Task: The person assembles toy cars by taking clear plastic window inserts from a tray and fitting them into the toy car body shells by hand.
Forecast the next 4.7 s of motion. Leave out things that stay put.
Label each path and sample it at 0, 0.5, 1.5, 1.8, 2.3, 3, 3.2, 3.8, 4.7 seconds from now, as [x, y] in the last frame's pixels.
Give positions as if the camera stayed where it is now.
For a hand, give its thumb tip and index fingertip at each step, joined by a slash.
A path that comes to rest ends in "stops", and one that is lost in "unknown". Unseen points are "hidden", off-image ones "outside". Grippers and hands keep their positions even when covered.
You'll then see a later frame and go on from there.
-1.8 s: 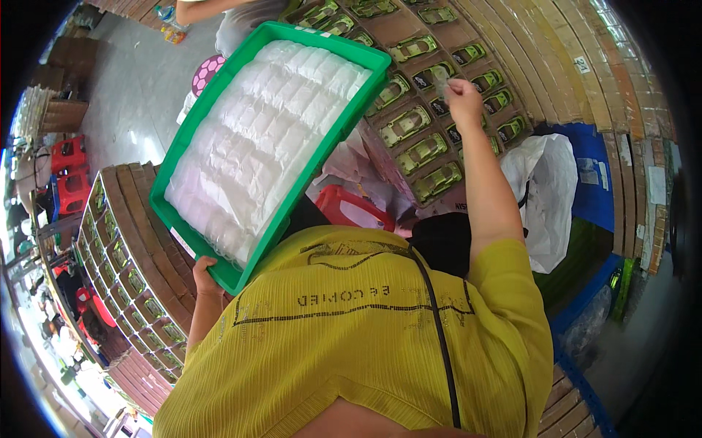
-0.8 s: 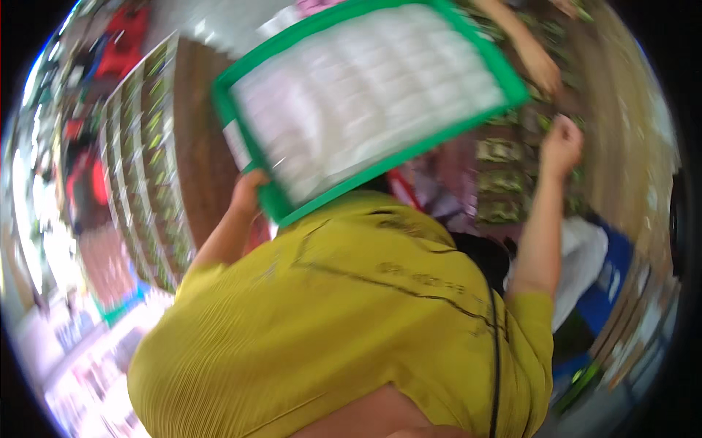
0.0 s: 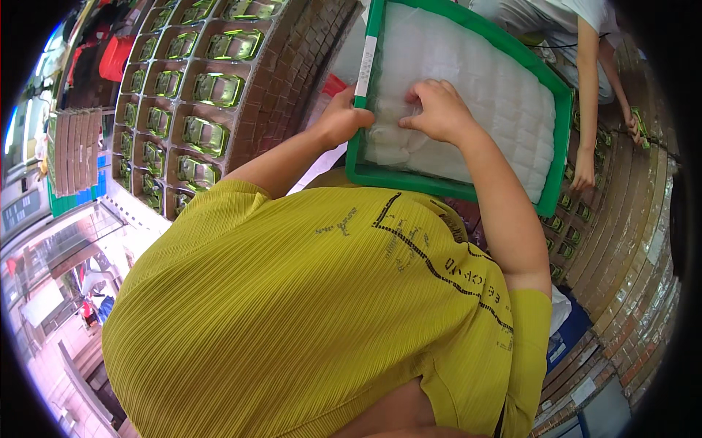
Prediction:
green plastic tray: [461, 104] [461, 105] [466, 110] [456, 114] [461, 123] [468, 120] [467, 120] [475, 118] [458, 107]
white paper sheet: [466, 99] [466, 99] [466, 99] [466, 99] [466, 99] [466, 99] [466, 99] [470, 111] [569, 276]
clear plastic window insert: [397, 107] [410, 107] [414, 145] [564, 165] [552, 204] [560, 208] stops
left hand: [372, 119]/[377, 98] [372, 118]/[377, 100] [368, 115]/[373, 107] [348, 109]/[356, 103] [342, 109]/[351, 100] [358, 113]/[369, 102] [363, 113]/[372, 105] [367, 110]/[376, 104] [344, 91]/[339, 93]
right hand: [409, 119]/[416, 99] [433, 117]/[435, 115] [414, 160]/[416, 142] [556, 190]/[562, 181] [555, 215]/[557, 213] [463, 139]/[482, 131] [431, 124]/[446, 123] [437, 125]/[450, 125] [550, 308]/[554, 306]

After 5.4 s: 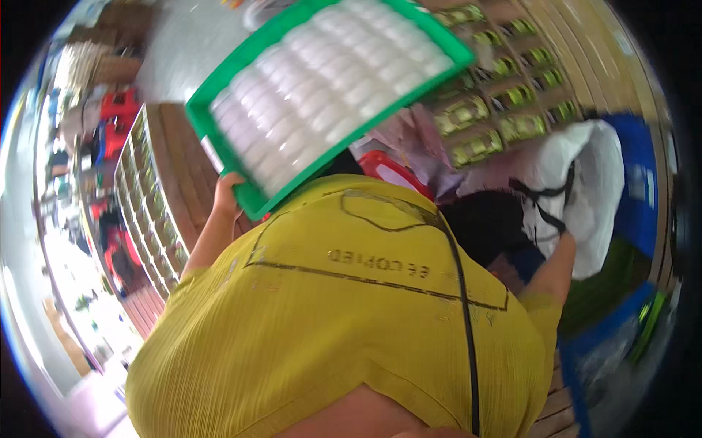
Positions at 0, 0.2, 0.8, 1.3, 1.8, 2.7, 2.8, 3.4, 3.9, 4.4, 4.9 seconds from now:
green plastic tray: [327, 96] [327, 97] [326, 103] [326, 104] [327, 104] [328, 100] [328, 100] [328, 101] [311, 87] [219, 134] [142, 159]
white paper sheet: [581, 214] [587, 191] hidden hidden hidden hidden hidden hidden hidden hidden hidden
clear plastic window insert: hidden hidden [416, 90] [416, 90] [416, 90] [418, 83] [426, 76] [415, 67] [414, 44] [579, 21] [556, 26]
left hand: [239, 176]/[241, 173] [242, 178]/[246, 168] [246, 178]/[253, 165] [246, 178]/[254, 164] [246, 176]/[253, 165] [247, 175]/[254, 163] [247, 176]/[253, 164] [247, 176]/[254, 163] [250, 172]/[253, 165] [167, 226]/[172, 208] [136, 260]/[137, 250]
right hand: [576, 200]/[577, 205] [586, 205]/[589, 210] [420, 68]/[418, 57] [428, 68]/[415, 61] [435, 77]/[422, 76] [437, 72]/[431, 71] [432, 67]/[428, 65] [420, 53]/[405, 46] [419, 53]/[416, 41] [573, 34]/[567, 15] [550, 43]/[545, 26]

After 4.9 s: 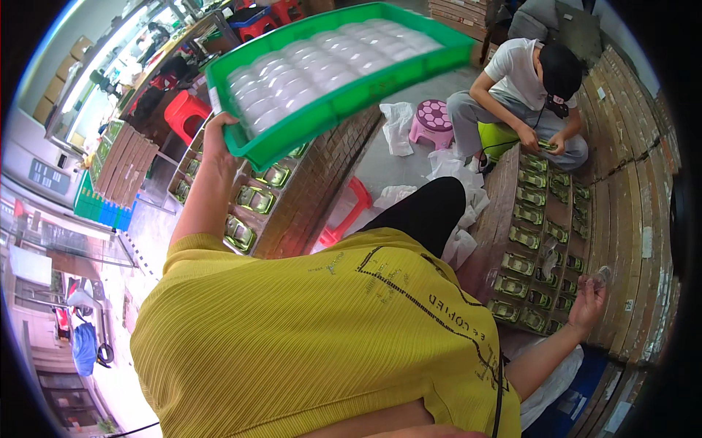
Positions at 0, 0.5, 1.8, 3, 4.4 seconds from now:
green plastic tray: [329, 79] [279, 93] [386, 75] stops
clear plastic window insert: [602, 278] [587, 279] [553, 270] [553, 274] [501, 356]
left hand: [235, 118]/[242, 114] [210, 150]/[216, 146] [469, 240]/[476, 242] [471, 242]/[476, 244] [528, 305]/[533, 294]
right hand: [591, 284]/[596, 275] [576, 292]/[580, 289] [554, 271]/[554, 275] [549, 283]/[555, 286] [504, 356]/[505, 353]

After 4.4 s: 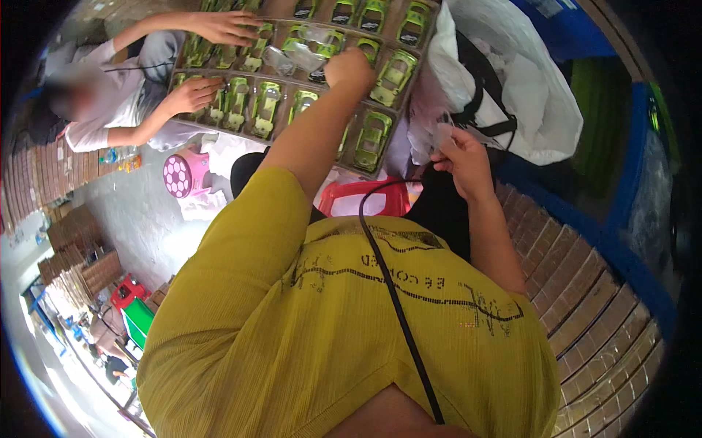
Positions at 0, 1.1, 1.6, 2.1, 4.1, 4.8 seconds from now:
clear plastic window insert: [441, 137] [386, 191] [378, 216] [363, 223] [339, 235] [330, 239]
green toy car body shell: [364, 53] [307, 255] [304, 254] [310, 266] [297, 285] [301, 278]
left hand: [370, 73]/[354, 63] [313, 249]/[338, 203] [302, 235]/[304, 202] [315, 239]/[311, 211] [280, 238]/[297, 219] [283, 230]/[307, 219]
right hand: [441, 140]/[437, 131] [384, 209]/[385, 157] [381, 217]/[377, 199] [382, 215]/[372, 195] [368, 231]/[355, 225] [364, 224]/[332, 215]

